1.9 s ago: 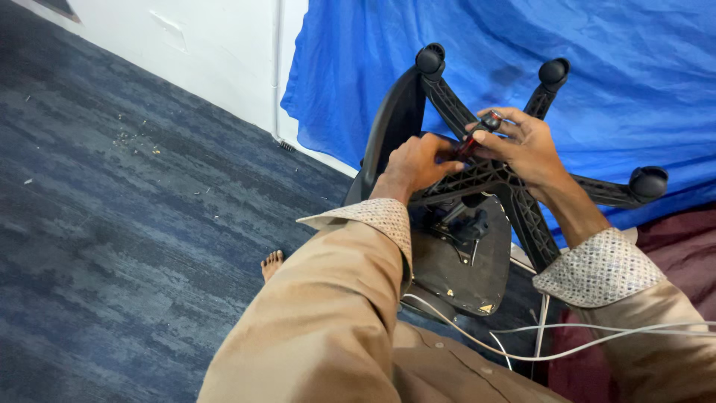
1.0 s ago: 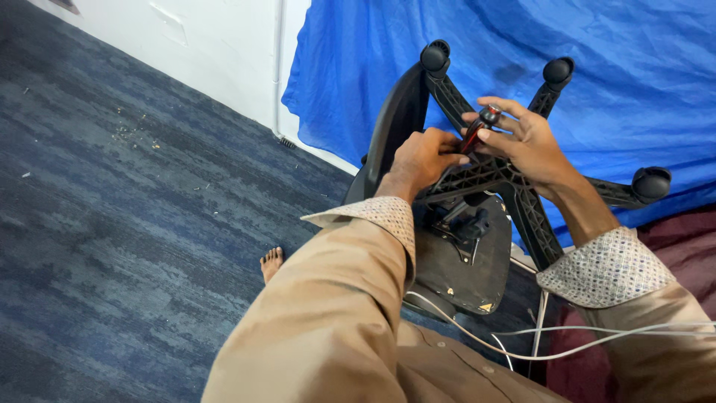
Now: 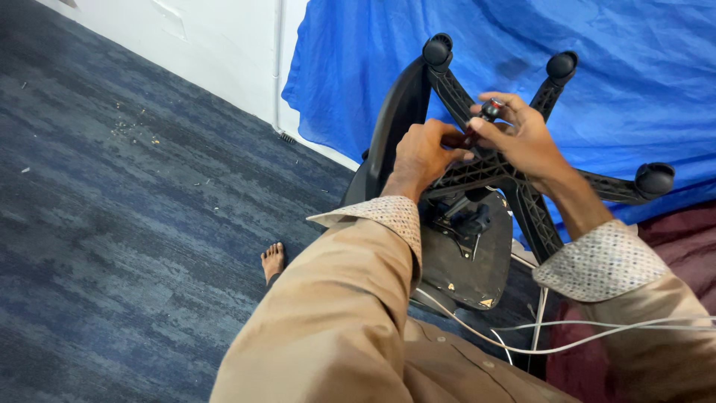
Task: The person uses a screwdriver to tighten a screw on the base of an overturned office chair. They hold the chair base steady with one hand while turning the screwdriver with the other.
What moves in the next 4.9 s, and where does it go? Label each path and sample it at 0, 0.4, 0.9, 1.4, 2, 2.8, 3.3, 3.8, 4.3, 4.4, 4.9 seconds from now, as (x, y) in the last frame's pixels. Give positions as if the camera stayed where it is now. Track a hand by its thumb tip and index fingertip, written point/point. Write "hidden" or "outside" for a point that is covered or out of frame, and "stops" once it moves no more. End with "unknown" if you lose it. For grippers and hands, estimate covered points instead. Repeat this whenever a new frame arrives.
right hand: (477, 123)/(481, 99) (475, 122)/(496, 110) (474, 123)/(495, 110) (471, 126)/(492, 110) (477, 121)/(498, 109) (474, 121)/(485, 100) (470, 115)/(495, 108) (471, 113)/(498, 103) (473, 121)/(492, 104) (470, 115)/(494, 108) (478, 117)/(503, 102)

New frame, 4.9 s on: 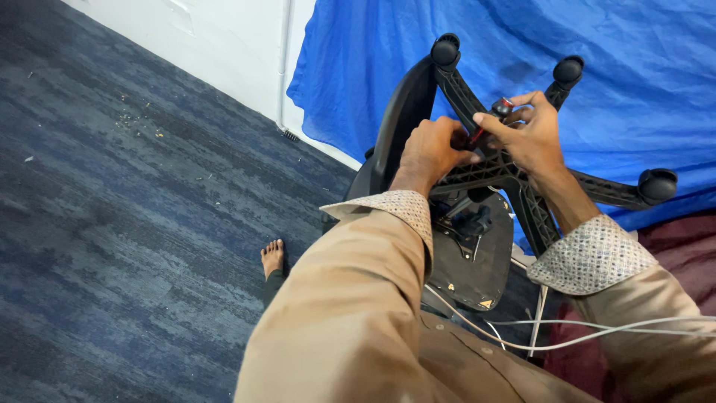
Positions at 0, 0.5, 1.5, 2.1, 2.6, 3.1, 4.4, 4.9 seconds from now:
left hand: (473, 161)/(461, 141) (479, 159)/(465, 135) (484, 153)/(473, 134) (489, 161)/(476, 136) (483, 146)/(467, 129) (486, 149)/(468, 141) stops
right hand: (481, 116)/(507, 102) (485, 115)/(512, 103) (501, 124)/(503, 106) (494, 124)/(503, 111) (502, 125)/(500, 100) (491, 106)/(489, 84) (498, 124)/(503, 107) (488, 118)/(490, 98)

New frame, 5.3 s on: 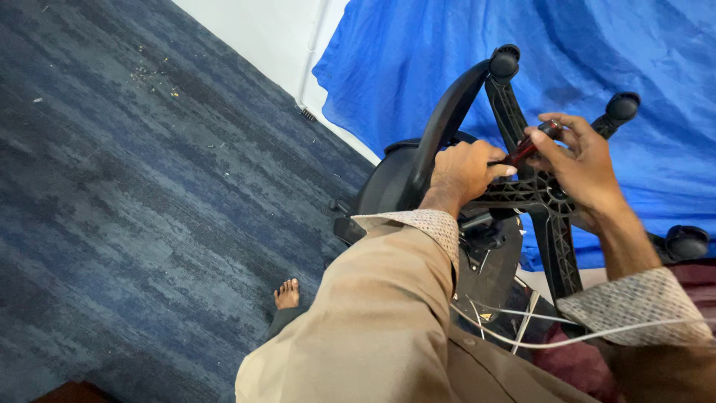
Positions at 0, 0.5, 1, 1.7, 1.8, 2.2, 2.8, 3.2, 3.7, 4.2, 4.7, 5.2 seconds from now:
left hand: (516, 169)/(504, 159) (517, 175)/(503, 162) (512, 181)/(496, 167) (513, 176)/(501, 163) (512, 175)/(500, 161) (514, 180)/(499, 165) (513, 178)/(501, 163) (517, 186)/(497, 165) (517, 185)/(500, 164) (514, 183)/(500, 163) stops
right hand: (536, 133)/(540, 118) (523, 140)/(544, 140) (524, 137)/(549, 143) (518, 141)/(532, 123) (540, 145)/(536, 124) (528, 140)/(545, 149) (529, 139)/(535, 141) (530, 148)/(554, 135) (534, 148)/(544, 132) (539, 153)/(545, 132) (542, 152)/(540, 131) (549, 157)/(544, 131)

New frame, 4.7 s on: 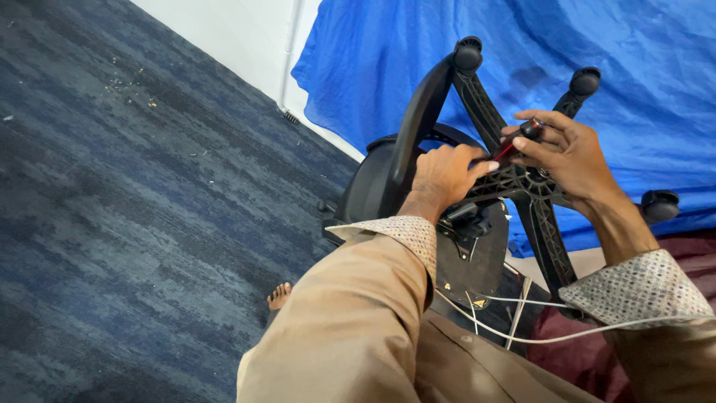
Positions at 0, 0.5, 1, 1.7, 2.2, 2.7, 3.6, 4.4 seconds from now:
red and black screwdriver: (506, 148) (510, 148) (505, 146) (503, 145) (509, 150) (517, 163) (538, 163) (522, 157)
left hand: (497, 168)/(483, 159) (496, 170)/(486, 158) (496, 167)/(480, 155) (496, 165)/(485, 153) (482, 172)/(464, 155) (475, 179)/(469, 168) (475, 179)/(475, 161) (514, 185)/(499, 157)
right hand: (521, 141)/(518, 119) (528, 145)/(521, 119) (508, 126)/(523, 120) (516, 142)/(517, 116) (510, 134)/(520, 123) (536, 153)/(541, 128) (566, 148)/(576, 126) (528, 143)/(541, 136)

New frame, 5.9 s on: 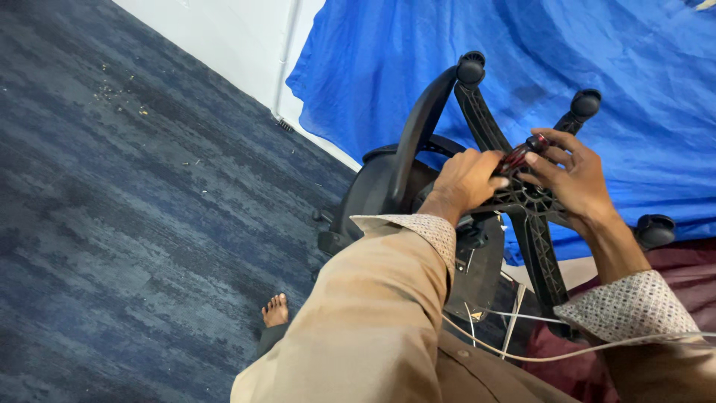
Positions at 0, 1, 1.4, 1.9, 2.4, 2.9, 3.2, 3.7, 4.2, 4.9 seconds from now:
left hand: (505, 181)/(502, 159) (494, 176)/(483, 164) (505, 180)/(486, 160) (501, 188)/(488, 163) (508, 187)/(488, 165) (505, 186)/(486, 172) (502, 186)/(491, 171) (507, 184)/(489, 166) (500, 189)/(485, 176) (504, 185)/(488, 170)
right hand: (531, 155)/(534, 134) (525, 144)/(526, 123) (507, 148)/(532, 141) (515, 144)/(540, 138) (516, 147)/(537, 142) (523, 156)/(533, 141) (524, 144)/(527, 131) (509, 142)/(525, 143) (512, 143)/(533, 143) (520, 146)/(519, 132)

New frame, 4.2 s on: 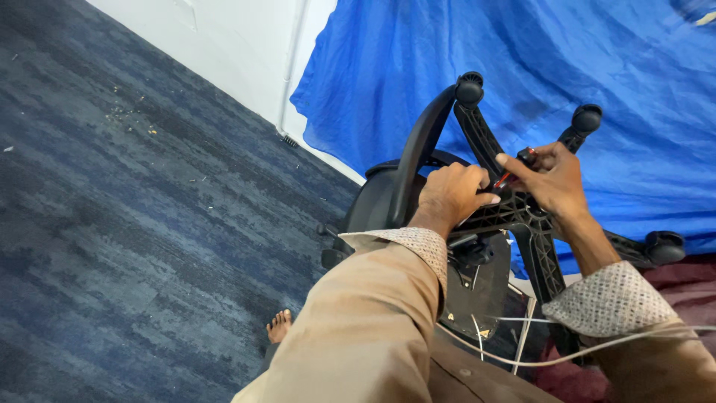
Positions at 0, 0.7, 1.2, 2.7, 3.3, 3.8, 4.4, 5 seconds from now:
left hand: (495, 202)/(480, 189) (499, 198)/(484, 183) (497, 199)/(487, 188) (502, 189)/(486, 167) (498, 196)/(483, 173) (506, 194)/(482, 171) (509, 196)/(484, 170) (513, 187)/(494, 164)
right hand: (505, 157)/(527, 156) (512, 160)/(511, 146) (508, 163)/(524, 155) (502, 158)/(522, 148) (503, 149)/(532, 148) (508, 156)/(524, 145) (503, 153)/(526, 146) (509, 154)/(530, 153)

